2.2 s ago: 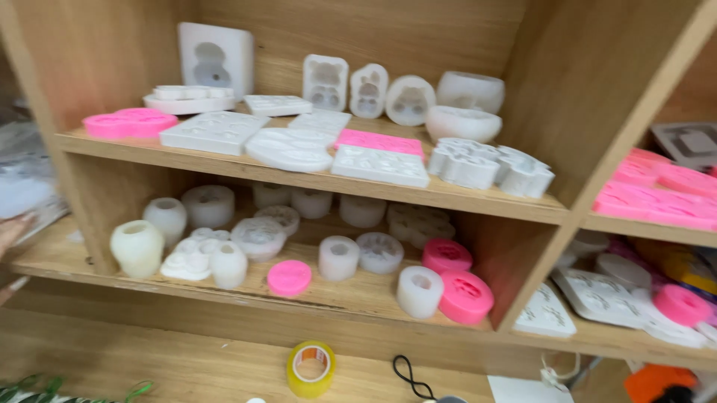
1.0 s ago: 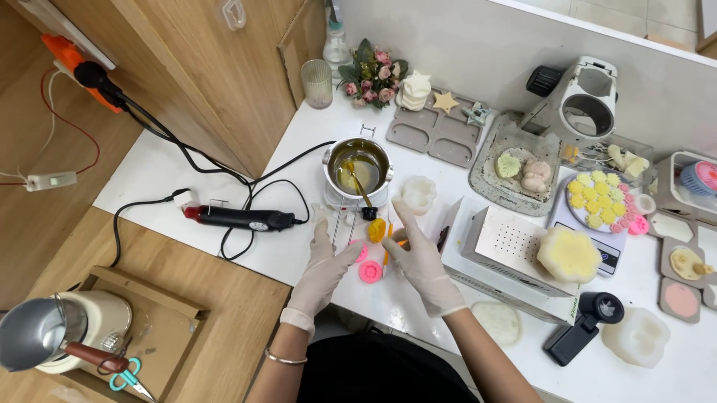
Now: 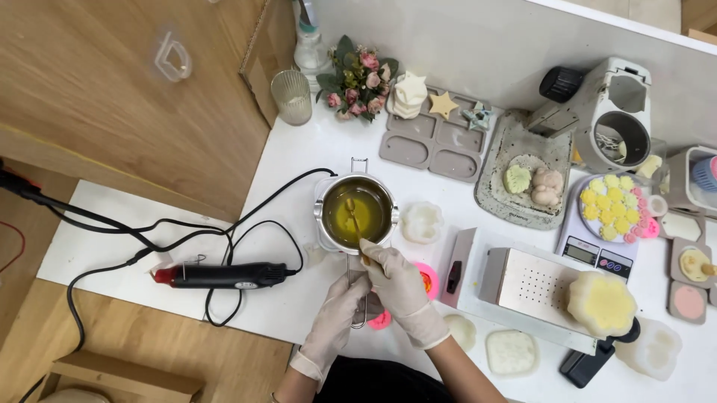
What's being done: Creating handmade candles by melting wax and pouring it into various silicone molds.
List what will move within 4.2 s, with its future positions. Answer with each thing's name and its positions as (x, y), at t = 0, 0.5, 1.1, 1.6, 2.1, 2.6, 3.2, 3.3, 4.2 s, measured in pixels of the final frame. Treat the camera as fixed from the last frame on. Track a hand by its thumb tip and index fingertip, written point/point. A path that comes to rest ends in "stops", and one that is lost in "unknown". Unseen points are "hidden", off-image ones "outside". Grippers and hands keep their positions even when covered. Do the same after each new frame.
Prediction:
gold metal spoon: (356, 225) (354, 232) (380, 222) (370, 230) (368, 220) (362, 218) (375, 211) (372, 206) (371, 228)
right hand: (365, 266)/(362, 244) (354, 265)/(344, 239) (397, 224)/(390, 218) (385, 243)/(381, 237) (381, 237)/(378, 229) (372, 232)/(371, 228) (388, 218)/(390, 218) (382, 216)/(380, 215) (521, 394)/(439, 380)

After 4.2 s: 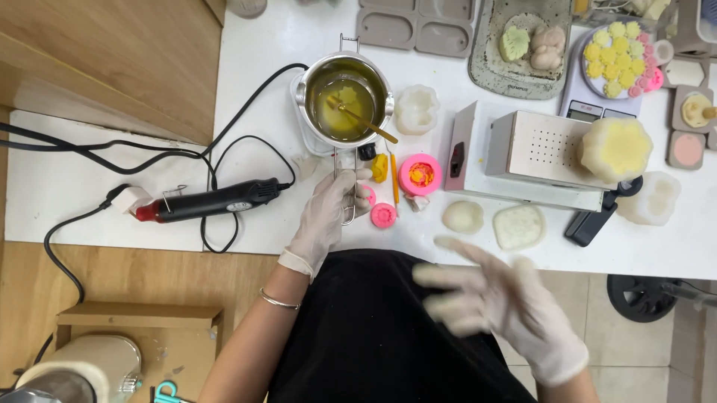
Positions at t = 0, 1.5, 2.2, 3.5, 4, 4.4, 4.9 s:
gold metal spoon: (361, 120) (368, 97) (348, 103) (360, 96) (345, 101) (353, 101) (378, 115)
left hand: (349, 173)/(366, 173) (359, 172)/(375, 179) (357, 173)/(371, 174) (351, 166)/(373, 176) (361, 159)/(374, 171) stops
right hand: (545, 255)/(455, 255) (387, 94)/(373, 94) (348, 117)/(345, 108) (364, 96)/(373, 106) (340, 107)/(346, 106) (359, 97)/(357, 100) (379, 98)/(374, 102)

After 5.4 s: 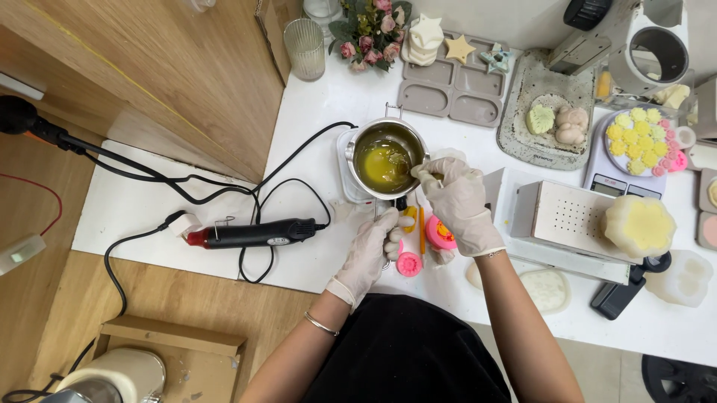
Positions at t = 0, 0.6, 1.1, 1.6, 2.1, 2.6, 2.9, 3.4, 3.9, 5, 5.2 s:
gold metal spoon: (412, 172) (399, 167) (407, 167) (394, 188) (388, 180) (388, 180) (388, 180) (388, 180) (397, 180) (420, 162) (421, 165)
translucent white flower-shaped silicone mold: (450, 157) (450, 157) (450, 157) (450, 157) (450, 170) (510, 189) (587, 216) (571, 215) stops
left hand: (391, 211)/(409, 224) (392, 211)/(409, 224) (390, 211)/(407, 224) (390, 208)/(394, 218) (392, 214)/(402, 219) (391, 213)/(404, 219) (392, 213)/(405, 221) (388, 212)/(401, 220) (380, 213)/(394, 227) (383, 215)/(395, 225) (384, 215)/(387, 214)
right hand: (421, 172)/(418, 173) (417, 168)/(408, 164) (419, 169)/(410, 174) (400, 199)/(398, 191) (434, 167)/(482, 151) (482, 207)/(546, 187) (554, 217)/(641, 211) (487, 222)/(535, 201) (399, 201)/(393, 192) (431, 161)/(419, 163) (429, 164)/(423, 158)

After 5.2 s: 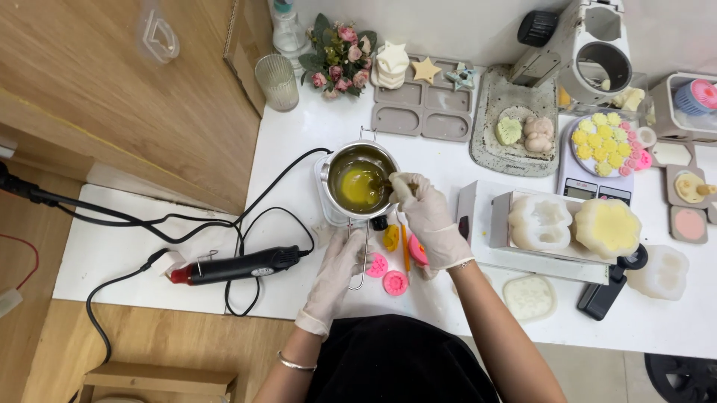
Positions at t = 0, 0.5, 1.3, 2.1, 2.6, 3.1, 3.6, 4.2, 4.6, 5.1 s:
gold metal spoon: (392, 185) (371, 199) stops
white star-shaped wax piece: (392, 58) (392, 58) (401, 47) (416, 245) (417, 293) (417, 300) (409, 307) (421, 300) (442, 264) (435, 230)
left hand: (358, 237)/(363, 235) (384, 98)/(363, 65) (401, 34)/(406, 43) (423, 253)/(422, 245) (443, 250)/(423, 274) (439, 253)/(422, 276) (431, 261)/(407, 281) (446, 262)/(435, 288) (448, 264)/(441, 235) (416, 242)/(411, 211)
right hand: (397, 184)/(392, 179) (384, 241)/(385, 210) (419, 250)/(418, 230) (420, 238)/(424, 246) (425, 273)/(418, 298) (426, 276)/(419, 303) (414, 290)/(420, 312) (426, 284)/(429, 313) (460, 261)/(437, 277) (466, 229)/(455, 234)

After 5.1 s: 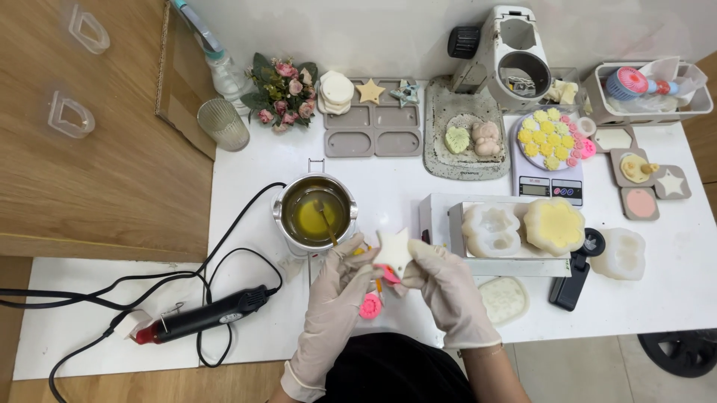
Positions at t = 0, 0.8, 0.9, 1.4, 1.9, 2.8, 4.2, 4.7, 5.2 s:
gold metal spoon: (327, 225) (327, 225) (327, 225) (327, 225) (327, 225) (327, 225) (323, 229) (326, 207) (345, 211)
white star-shaped wax piece: (392, 251) (328, 95) (331, 105) (362, 310) (363, 364) (366, 135) (337, 88) stops
left hand: (369, 271)/(362, 239) (272, 285)/(260, 269) (272, 269)/(262, 254) (359, 284)/(365, 290) (383, 355)/(383, 344) (312, 278)/(318, 275) (330, 273)/(335, 281) (334, 272)/(339, 275) (333, 273)/(340, 276)
right hand: (420, 246)/(411, 252) (342, 93)/(341, 97) (347, 98)/(346, 102) (364, 280)/(369, 296) (367, 339)/(353, 348) (379, 131)/(378, 140) (314, 271)/(316, 247) (329, 200)/(326, 197) (354, 211)/(349, 209)

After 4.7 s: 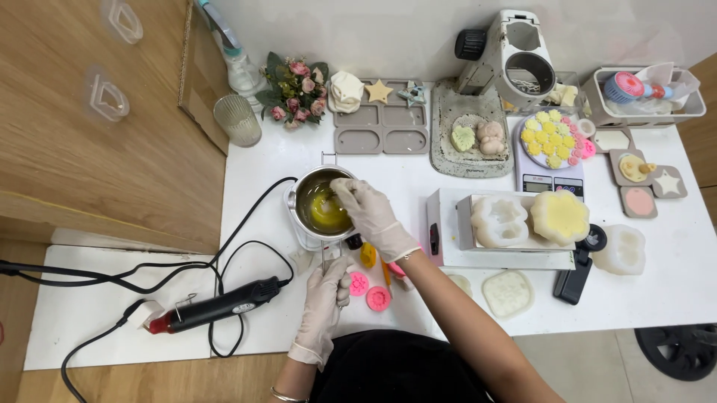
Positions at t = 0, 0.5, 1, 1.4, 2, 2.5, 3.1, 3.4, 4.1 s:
gold metal spoon: (334, 197) (352, 202) (342, 203) stops
pale green heart-shaped wax piece: (463, 137) (463, 137) (463, 137) (438, 138) (378, 142) (341, 192) (351, 279) (370, 288) (374, 333)
left hand: (341, 261)/(346, 264) (340, 261)/(346, 265) (337, 262)/(344, 264) (336, 263)/(340, 267) (307, 257)/(305, 248) (315, 267)/(298, 255) (358, 286)/(342, 262) (356, 276)/(358, 269) (374, 301)/(373, 302)
right hand: (339, 188)/(335, 186) (362, 200)/(357, 198) (403, 163)/(395, 171) (439, 130)/(455, 118) (386, 138)/(366, 117) (347, 203)/(346, 177) (359, 276)/(347, 261) (367, 277)/(370, 270) (363, 340)/(375, 339)

